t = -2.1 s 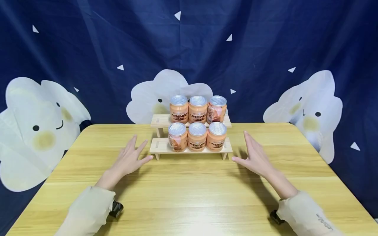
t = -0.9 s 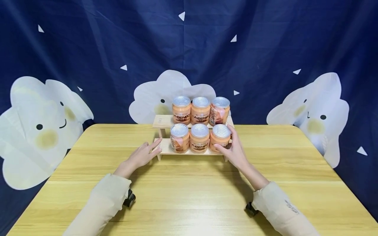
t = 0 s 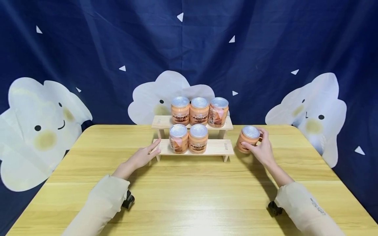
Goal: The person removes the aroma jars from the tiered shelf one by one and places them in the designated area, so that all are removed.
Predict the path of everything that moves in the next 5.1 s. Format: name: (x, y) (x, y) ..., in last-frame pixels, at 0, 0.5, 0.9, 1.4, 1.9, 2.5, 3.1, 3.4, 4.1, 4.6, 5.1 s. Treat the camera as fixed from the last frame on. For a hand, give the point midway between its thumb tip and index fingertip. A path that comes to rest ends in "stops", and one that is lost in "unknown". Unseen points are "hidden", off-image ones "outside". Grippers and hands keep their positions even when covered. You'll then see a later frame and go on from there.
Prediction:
orange aroma jar with silver lid: (198, 139) (198, 139) (198, 139) (198, 139) (198, 139) (198, 139) (209, 142) (220, 144) (256, 145) (265, 142) (263, 136)
right hand: (250, 136) (250, 135) (248, 132) (258, 124) (234, 131) (200, 135) (209, 138) (219, 141) (259, 141) (269, 138) (266, 133)

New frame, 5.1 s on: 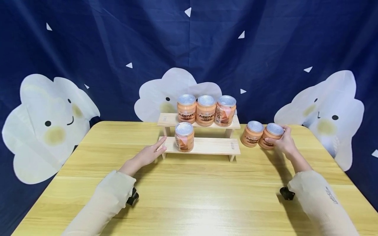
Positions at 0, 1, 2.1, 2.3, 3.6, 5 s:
orange aroma jar with silver lid: (184, 137) (184, 137) (185, 136) (185, 136) (229, 140) (289, 147)
right hand: (274, 132) (261, 121) (187, 134) (183, 133) (228, 136) (293, 143)

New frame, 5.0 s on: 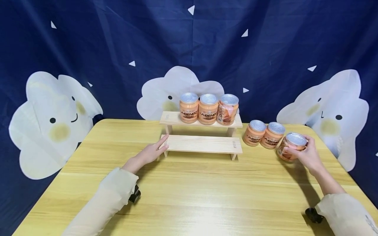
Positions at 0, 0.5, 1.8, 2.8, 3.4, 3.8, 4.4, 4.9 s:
orange aroma jar with silver lid: (291, 147) (294, 141) (293, 137) stops
orange aroma jar with silver lid: (227, 109) (227, 109) (227, 109) (228, 110) (246, 118) (258, 132) (259, 147) (259, 146)
right hand: (295, 142) (297, 136) (270, 111) (231, 104) (248, 115) (262, 127) (261, 144) (261, 144)

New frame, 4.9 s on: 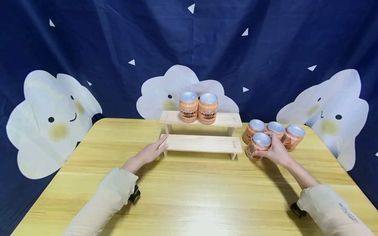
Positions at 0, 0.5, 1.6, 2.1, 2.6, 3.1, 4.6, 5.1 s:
orange aroma jar with silver lid: (207, 108) (207, 108) (207, 108) (210, 109) (229, 115) (265, 120) (280, 150) (279, 150)
right hand: (261, 143) (262, 130) (214, 106) (210, 103) (230, 110) (267, 116) (283, 146) (282, 145)

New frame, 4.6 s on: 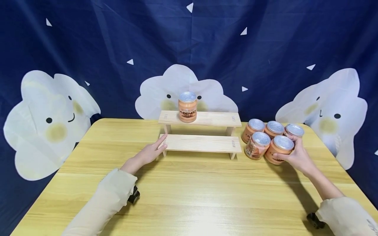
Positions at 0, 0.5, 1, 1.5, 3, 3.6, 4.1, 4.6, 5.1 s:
orange aroma jar with silver lid: (187, 107) (187, 107) (187, 107) (187, 107) (188, 107) (213, 109) (261, 120) (311, 131) (305, 149)
right hand: (282, 145) (281, 144) (276, 122) (235, 114) (187, 101) (212, 104) (262, 114) (313, 126) (309, 146)

